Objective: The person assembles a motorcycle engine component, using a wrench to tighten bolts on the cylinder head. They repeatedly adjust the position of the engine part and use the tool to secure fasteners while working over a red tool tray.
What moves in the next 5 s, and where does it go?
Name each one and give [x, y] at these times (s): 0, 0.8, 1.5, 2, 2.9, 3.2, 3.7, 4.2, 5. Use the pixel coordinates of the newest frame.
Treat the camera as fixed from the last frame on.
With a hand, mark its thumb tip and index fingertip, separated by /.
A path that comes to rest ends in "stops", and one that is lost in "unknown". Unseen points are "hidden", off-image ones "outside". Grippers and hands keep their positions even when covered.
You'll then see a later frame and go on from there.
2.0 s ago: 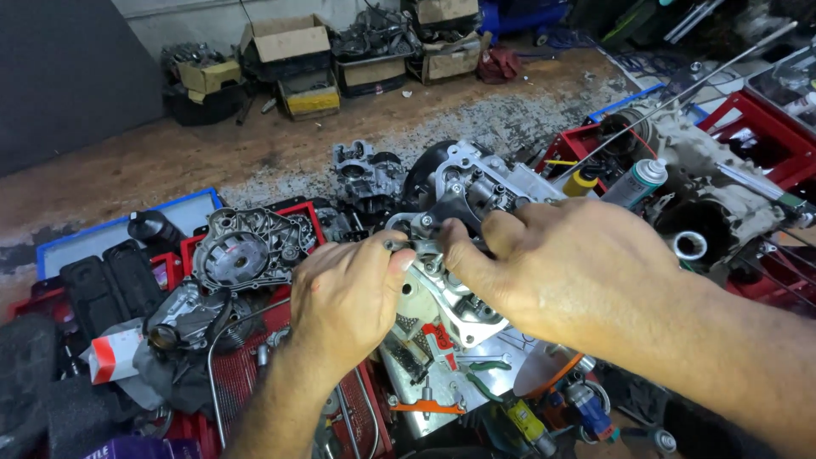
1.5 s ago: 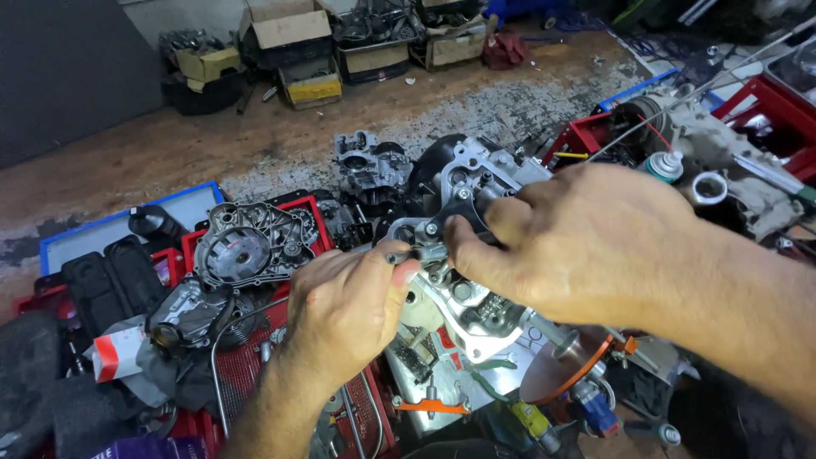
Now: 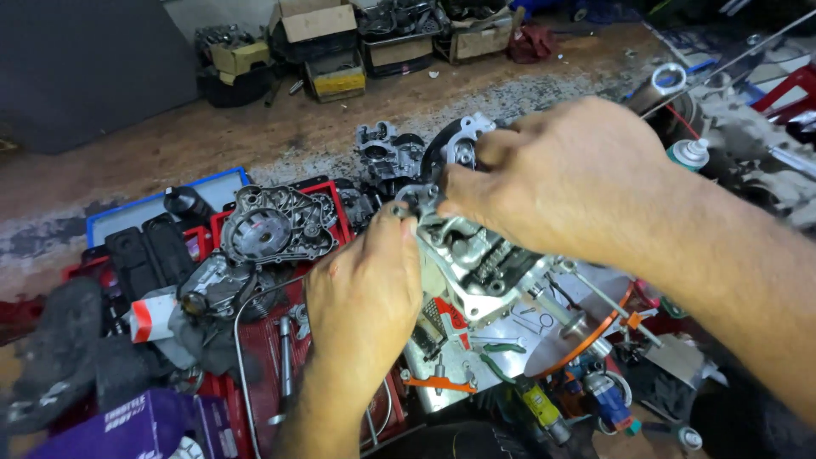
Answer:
silver double-ended ring wrench: [653, 91] hidden hidden hidden [569, 141] [576, 136] [582, 138] [570, 136] [568, 131]
small T-shaped valve adjuster tool: [402, 212] [400, 202] [398, 196] [397, 200] [362, 209] [365, 204] stops
thin metal feeler gauge blade: hidden hidden [272, 416] [277, 375] [360, 244] [362, 239] [395, 237] [404, 231] [403, 228]
left hand: [406, 225]/[400, 213] [362, 235]/[309, 153] [278, 417]/[258, 416] [261, 379]/[268, 376] [375, 281]/[370, 240] [365, 256]/[359, 222] [392, 260]/[383, 239] [406, 251]/[396, 229] [406, 242]/[399, 224]
right hand: [463, 226]/[470, 182] [353, 280]/[319, 212] [407, 187]/[400, 196] [423, 154]/[413, 165] [375, 178]/[391, 157] [376, 175]/[385, 150] [376, 178]/[391, 153] [372, 173]/[385, 148] [365, 172]/[391, 149]

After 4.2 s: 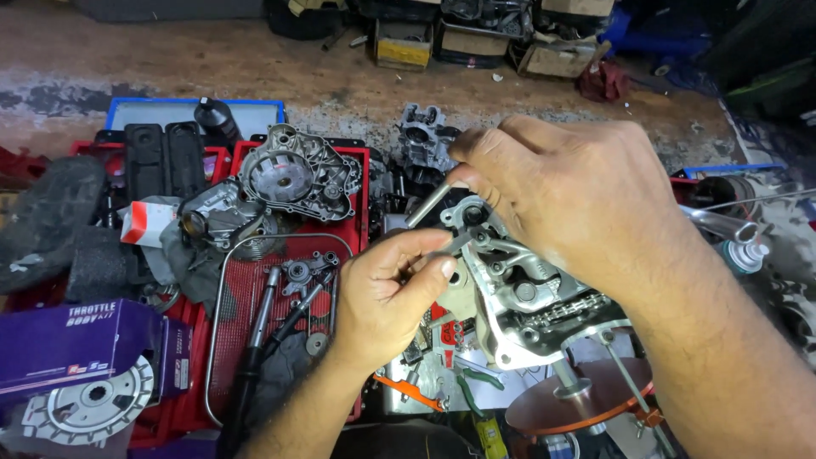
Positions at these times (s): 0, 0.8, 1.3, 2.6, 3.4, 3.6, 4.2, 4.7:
silver double-ended ring wrench: [714, 223] [712, 216] [709, 212] [721, 213] [724, 215] [722, 214] outside outside
small T-shaped valve adjuster tool: [430, 204] [429, 204] [426, 207] [434, 210] [435, 211] [432, 211] [441, 258] [421, 263]
thin metal feeler gauge blade: [453, 245] [453, 241] [457, 245] [468, 253] [470, 249] [470, 248] hidden hidden
left hand: [447, 266]/[446, 239] [452, 257]/[450, 235] [454, 260]/[452, 240] [461, 266]/[464, 248] [463, 263]/[467, 243] [461, 263]/[464, 242] [305, 335]/[306, 324] [326, 289]/[329, 257]
right hand: [454, 175]/[478, 153] [447, 172]/[485, 157] [445, 172]/[476, 159] [452, 180]/[477, 159] [453, 183]/[482, 160] [453, 180]/[499, 163] [467, 233]/[493, 213] [444, 258]/[486, 231]

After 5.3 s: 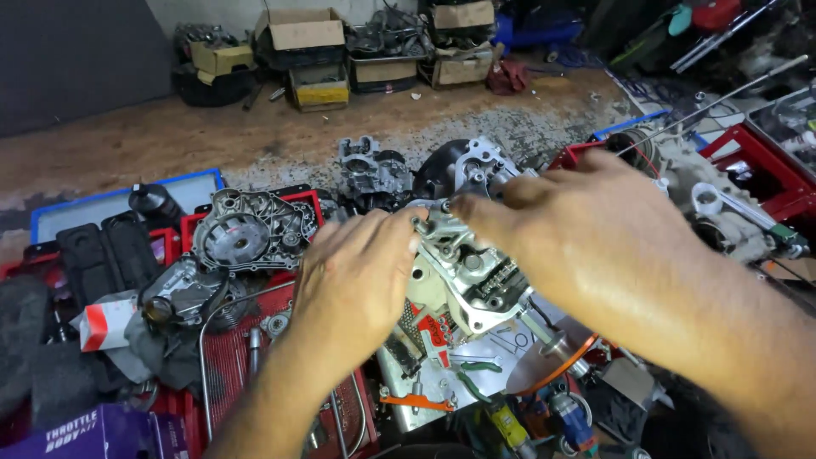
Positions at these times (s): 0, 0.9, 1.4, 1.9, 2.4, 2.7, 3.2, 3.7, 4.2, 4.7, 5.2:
silver double-ended ring wrench: [700, 201] [698, 242] [699, 194] [707, 275] [660, 111] [666, 133] [685, 166] [513, 202] [382, 229] [390, 234] [545, 117]
small T-shaped valve adjuster tool: [420, 223] [421, 234] [421, 236] [423, 234] [426, 235] [426, 234] [428, 235] [363, 246] [356, 217] [359, 226] [352, 199]
thin metal feeler gauge blade: hidden hidden hidden hidden hidden hidden hidden hidden hidden [311, 362] [393, 260]
left hand: [411, 243]/[415, 212] [445, 237]/[425, 229] [444, 240]/[426, 229] [445, 240]/[427, 228] [432, 246]/[431, 233] [433, 249]/[428, 241] [431, 254]/[428, 261] [338, 246]/[318, 162] [298, 403]/[295, 400] [307, 357]/[310, 348] [389, 303]/[380, 279]
right hand: [514, 274]/[460, 211] [513, 260]/[502, 221] [482, 257]/[504, 212] [531, 247]/[508, 236] [489, 243]/[508, 218] [496, 236]/[506, 220] [473, 255]/[510, 229] [380, 239]/[395, 210] [383, 206]/[385, 197] [382, 221]/[389, 194] [384, 198]/[398, 163]

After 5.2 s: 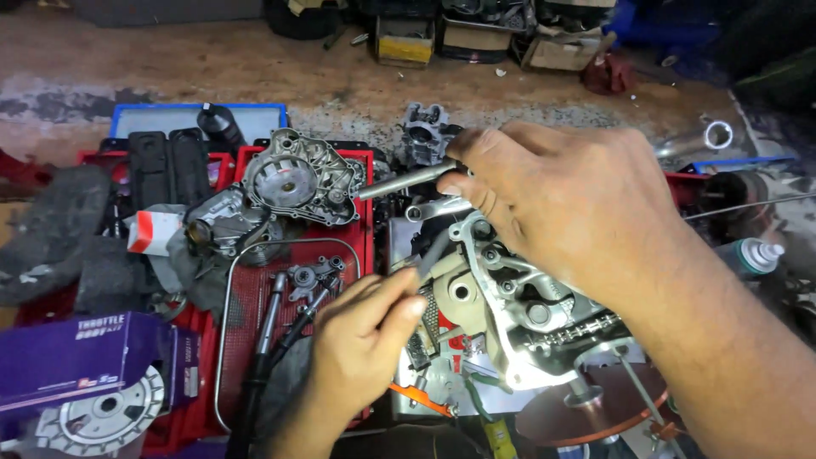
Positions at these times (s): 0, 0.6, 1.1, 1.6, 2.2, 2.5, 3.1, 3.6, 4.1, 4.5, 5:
silver double-ended ring wrench: [689, 143] [684, 147] [678, 141] [677, 138] [677, 138] [680, 138] [675, 133] [672, 132] [683, 128] [677, 131] [667, 131]
small T-shaped valve adjuster tool: [408, 180] [403, 185] [403, 184] [401, 189] [402, 192] [405, 192] [404, 189] [404, 193] [412, 194] [410, 197] [407, 198]
thin metal feeler gauge blade: [433, 255] [466, 262] [459, 255] [471, 262] [471, 266] [475, 267] [477, 269] [479, 265] [478, 265] [478, 267] [490, 290]
left hand: [416, 301]/[414, 271] [455, 305]/[449, 267] [448, 297]/[441, 259] [470, 290]/[460, 247] [466, 300]/[458, 260] [471, 300]/[461, 261] [474, 297]/[469, 257] [480, 288]/[478, 250] [476, 286]/[475, 255] [473, 286]/[473, 259] [489, 304]/[487, 273]
right hand: [445, 189]/[473, 152] [445, 187]/[464, 148] [442, 186]/[476, 156] [443, 189]/[471, 160] [436, 191]/[475, 169] [440, 191]/[475, 173] [441, 188]/[481, 172] [440, 189]/[463, 162] [450, 194]/[470, 167] [444, 195]/[473, 173] [441, 200]/[455, 168]

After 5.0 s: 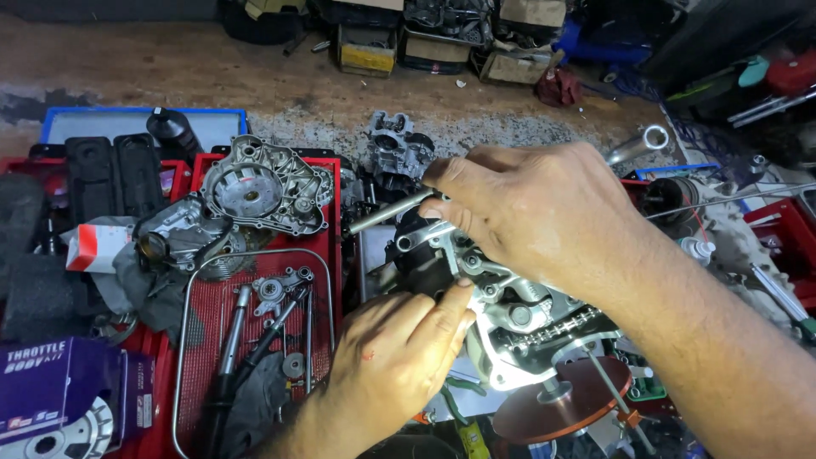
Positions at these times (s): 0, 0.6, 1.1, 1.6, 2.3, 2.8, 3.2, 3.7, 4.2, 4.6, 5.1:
silver double-ended ring wrench: [631, 148] [626, 148] [641, 154] [642, 153] [711, 162] outside [797, 238] [700, 205] [696, 238] outside [814, 366]
small T-shaped valve adjuster tool: [391, 210] [388, 212] [398, 213] [398, 212] [408, 211] [466, 266] [465, 289] [427, 261] [461, 256] [467, 273] [474, 250]
thin metal feeler gauge blade: [474, 298] [474, 297] [471, 304] [479, 304] [459, 288] [456, 283] [427, 288] [382, 296] [425, 288] [458, 281] [454, 255]
left hand: [474, 312]/[472, 282] [473, 309]/[470, 281] [467, 322]/[467, 292] [476, 316]/[478, 286] [446, 313]/[449, 283] [447, 297]/[451, 271] [443, 294]/[445, 267] [408, 311]/[393, 259] [453, 277]/[462, 237] [447, 276]/[471, 271] [463, 260]/[465, 238]
right hand: [426, 212]/[437, 181] [425, 211]/[436, 181] [431, 215]/[438, 175] [433, 213]/[448, 179] [449, 213]/[469, 195] [511, 265]/[524, 223] [511, 288]/[511, 240] [465, 279]/[488, 257] [466, 267]/[494, 260] [555, 279]/[579, 243] [536, 308]/[544, 321]

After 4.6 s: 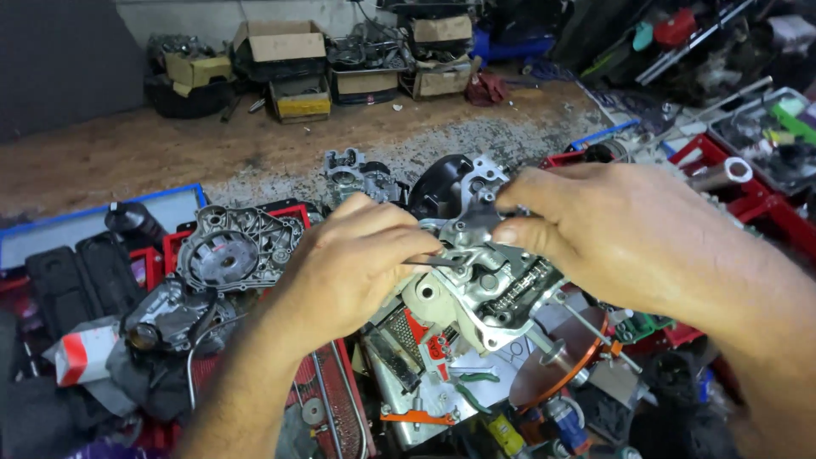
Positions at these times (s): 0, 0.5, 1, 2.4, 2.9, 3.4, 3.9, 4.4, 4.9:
silver double-ended ring wrench: [713, 179] [687, 241] [695, 244] [698, 264] [700, 242] [701, 227] [707, 289] [689, 228] [674, 175]
small T-shaped valve adjuster tool: [433, 252] [433, 233] [438, 231] hidden hidden hidden hidden hidden [432, 248]
thin metal feeler gauge blade: [428, 261] [419, 241] [437, 248] hidden hidden hidden hidden hidden hidden
left hand: [419, 260]/[435, 250] [426, 242]/[424, 226] [425, 245]/[426, 235] [439, 238]/[450, 239] [444, 243]/[452, 248] [435, 240]/[448, 241] [436, 242]/[452, 245] [436, 228]/[432, 230] [416, 226]/[430, 234]
right hand: [498, 235]/[511, 205] [494, 264]/[504, 273] [510, 254]/[512, 261] [495, 271]/[515, 253] [500, 246]/[518, 240] [494, 225]/[519, 248] [477, 280]/[507, 258] [464, 251]/[511, 238] [464, 260]/[518, 246]

